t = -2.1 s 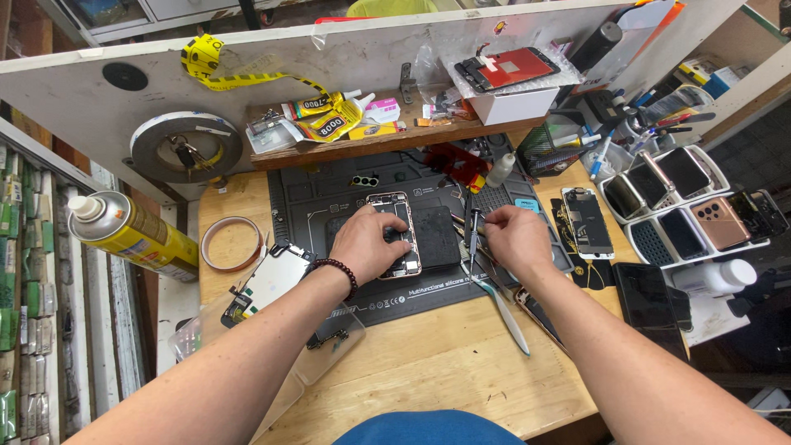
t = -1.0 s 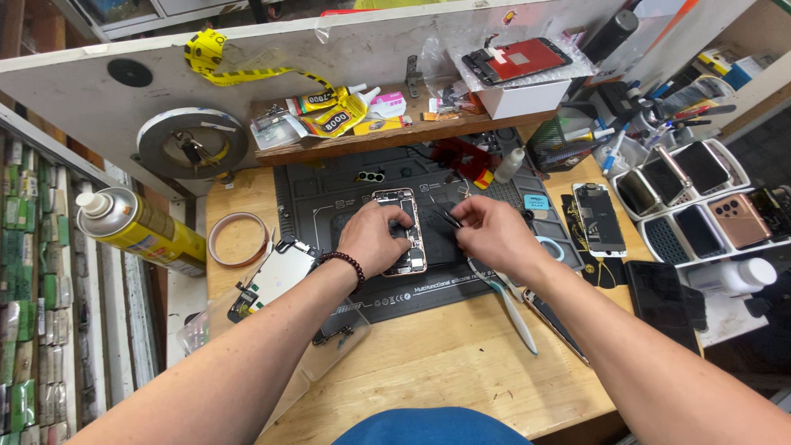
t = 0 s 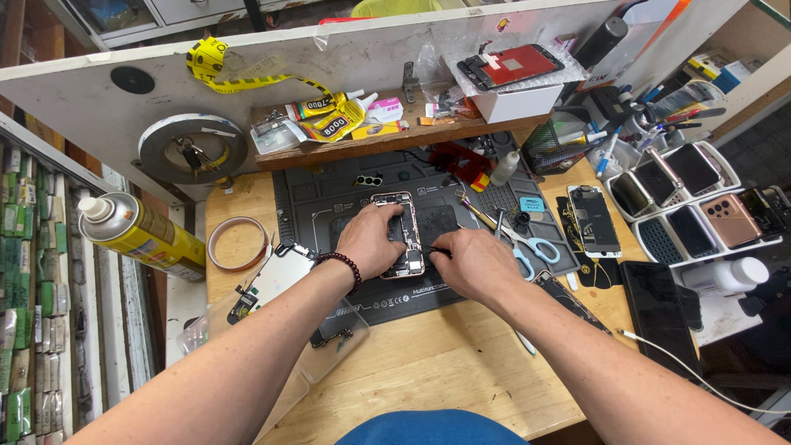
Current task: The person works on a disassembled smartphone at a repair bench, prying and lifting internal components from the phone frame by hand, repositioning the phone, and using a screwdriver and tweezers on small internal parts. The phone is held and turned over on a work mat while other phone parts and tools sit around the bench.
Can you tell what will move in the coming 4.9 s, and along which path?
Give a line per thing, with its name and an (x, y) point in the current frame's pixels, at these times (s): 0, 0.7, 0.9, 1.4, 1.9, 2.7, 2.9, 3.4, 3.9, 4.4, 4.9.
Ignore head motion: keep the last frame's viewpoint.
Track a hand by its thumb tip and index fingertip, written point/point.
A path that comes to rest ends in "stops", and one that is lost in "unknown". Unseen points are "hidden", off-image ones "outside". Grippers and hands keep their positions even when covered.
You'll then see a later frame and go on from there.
dark metal tweezers: (439, 251) (437, 250) (436, 250) (434, 237) (433, 237) (431, 238) (427, 238) (421, 237) (421, 235) (432, 231) (434, 232)
left hand: (403, 250)/(400, 210) (401, 251)/(407, 212) (407, 252)/(405, 214) (413, 244)/(404, 211) (412, 243)/(404, 213) (413, 257)/(402, 209) (412, 257)/(400, 209) (408, 260)/(397, 210) (415, 256)/(395, 208) (424, 254)/(408, 211) (426, 254)/(409, 210)
right hand: (434, 257)/(436, 251) (432, 256)/(435, 253) (432, 257)/(436, 254) (429, 241)/(433, 234) (428, 240)/(434, 247) (425, 238)/(427, 236) (422, 241)/(422, 242) (419, 244)/(417, 242) (418, 237)/(415, 244) (426, 234)/(424, 241) (428, 234)/(426, 241)

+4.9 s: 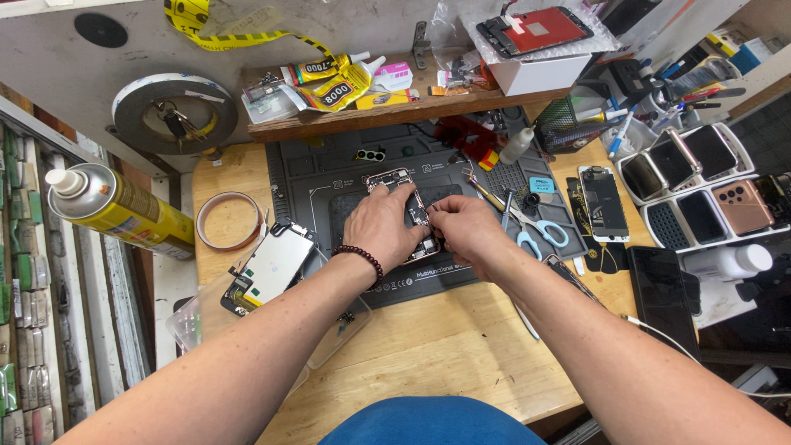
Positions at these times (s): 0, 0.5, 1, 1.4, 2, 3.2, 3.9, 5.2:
left hand: (427, 233)/(410, 187) (423, 234)/(412, 194) (429, 274)/(411, 205) (425, 275)/(410, 198) (418, 273)/(410, 218) (415, 241)/(391, 182) (413, 243)/(393, 188) (413, 245)/(403, 210)

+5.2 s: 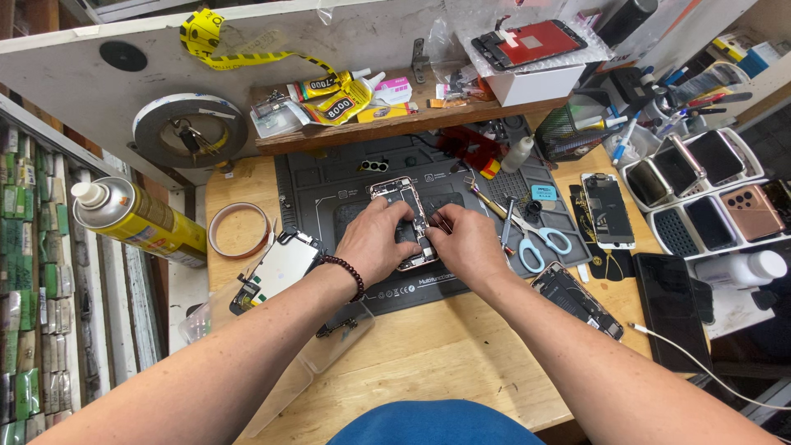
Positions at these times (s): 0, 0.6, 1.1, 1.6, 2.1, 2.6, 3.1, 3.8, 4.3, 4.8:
opened rose-gold smartphone frame: (404, 224) (404, 222) (403, 223) (400, 223) (402, 222) (402, 222) (402, 224) (403, 221) (406, 222) (388, 237)
dark metal tweezers: (439, 222) (438, 221) (433, 224) (436, 225) (438, 219) (439, 221) (436, 213) (444, 214) (439, 219) (474, 217)
left hand: (418, 253)/(408, 219) (419, 249)/(407, 217) (419, 250)/(409, 217) (418, 251)/(407, 201) (418, 251)/(398, 189) (419, 252)/(407, 197) (418, 251)/(412, 202) (419, 250)/(419, 212) (401, 219)/(376, 204) (397, 218)/(401, 216)
right hand: (428, 231)/(434, 223) (425, 234)/(437, 225) (428, 231)/(435, 226) (424, 233)/(434, 226) (426, 231)/(437, 218) (428, 231)/(439, 224) (426, 224)/(433, 222) (429, 221)/(432, 219) (420, 226)/(425, 217) (467, 212)/(469, 213)

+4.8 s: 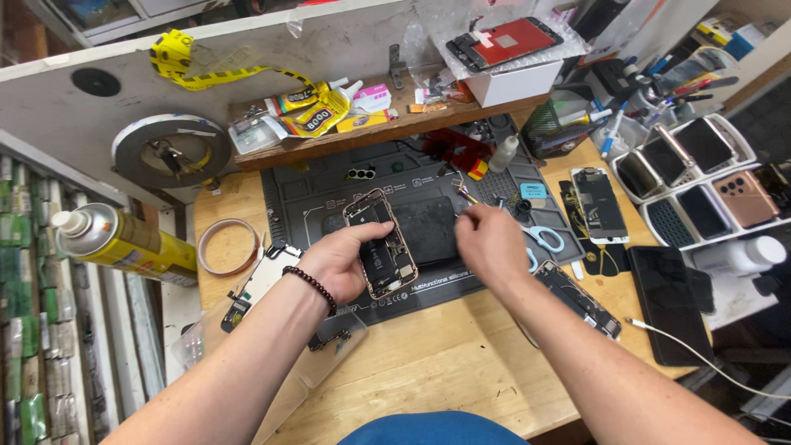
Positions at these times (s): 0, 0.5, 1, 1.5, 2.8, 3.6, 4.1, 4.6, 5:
opened rose-gold smartphone frame: (381, 244) (376, 229) (375, 224) (392, 217) (385, 210) stops
small rose-gold SIM tray: (459, 184) (454, 182) (423, 176) (418, 195) (423, 179) (417, 191) (420, 184) (423, 193) (424, 191)
left hand: (388, 225)/(393, 222) (373, 208)/(388, 200) (372, 202)/(390, 181) (402, 201)/(399, 183) (399, 195)/(392, 176) (402, 197)/(387, 177) (404, 191)/(387, 170) (405, 195)/(390, 177) (408, 192)/(394, 172)
right hand: (459, 214)/(462, 215) (463, 188)/(460, 180) (436, 176)/(430, 171) (422, 190)/(421, 189) (426, 179)/(424, 171) (420, 192)/(422, 187) (423, 183)/(426, 181) (429, 192)/(430, 186) (430, 191)/(430, 182)

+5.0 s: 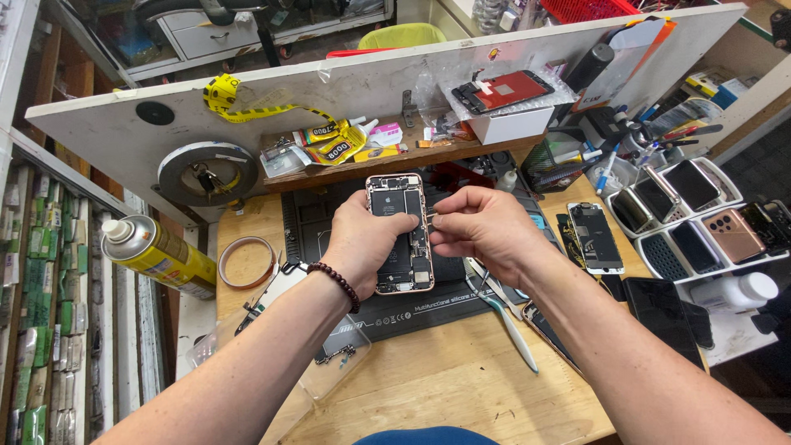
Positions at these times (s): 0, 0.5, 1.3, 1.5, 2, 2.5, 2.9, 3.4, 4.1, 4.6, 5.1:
small rose-gold SIM tray: (430, 218) (430, 216) (422, 195) (423, 194) (428, 205) (428, 209) (429, 213) (427, 212) (428, 210) (428, 217) (426, 221)
left hand: (416, 219)/(403, 200) (415, 218)/(402, 202) (397, 196)/(416, 196) (400, 201)/(416, 198) (412, 206)/(402, 192) (415, 211)/(399, 194) (415, 215)/(402, 199) (418, 215)/(403, 198) (422, 220)/(415, 200) (424, 229)/(408, 199) (422, 238)/(381, 190)
right hand: (436, 218)/(436, 211) (438, 214)/(440, 210) (436, 194)/(430, 189) (431, 193)/(432, 187) (436, 200)/(436, 200) (435, 204)/(434, 206) (434, 209)/(432, 210) (434, 208)/(434, 208) (437, 205)/(438, 207) (435, 212)/(437, 213) (431, 218)/(433, 221)

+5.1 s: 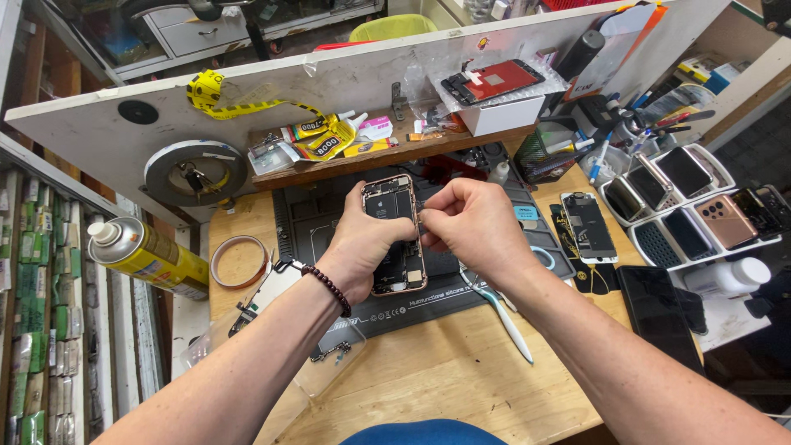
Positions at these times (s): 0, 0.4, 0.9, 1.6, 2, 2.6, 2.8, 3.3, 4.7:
opened rose-gold smartphone frame: (394, 235) (393, 236) (384, 223) (373, 223) (377, 225) (346, 231) (335, 250) (345, 253) (381, 224)
small rose-gold SIM tray: (419, 215) (413, 215) (420, 193) (400, 196) (406, 190) (446, 196) (432, 217) (390, 237) (403, 197)
left hand: (415, 233)/(373, 184) (408, 227)/(377, 185) (382, 202)/(387, 185) (366, 198)/(386, 176) (373, 199)/(387, 183) (346, 207)/(348, 210) (337, 226)/(336, 227) (345, 232)/(350, 217) (384, 202)/(369, 171)
right hand: (424, 212)/(426, 214) (418, 210)/(421, 210) (428, 193)/(421, 191) (411, 192)/(404, 186) (423, 193)/(415, 187) (448, 208)/(445, 200) (432, 217)/(433, 210) (396, 241)/(385, 230) (410, 192)/(409, 185)

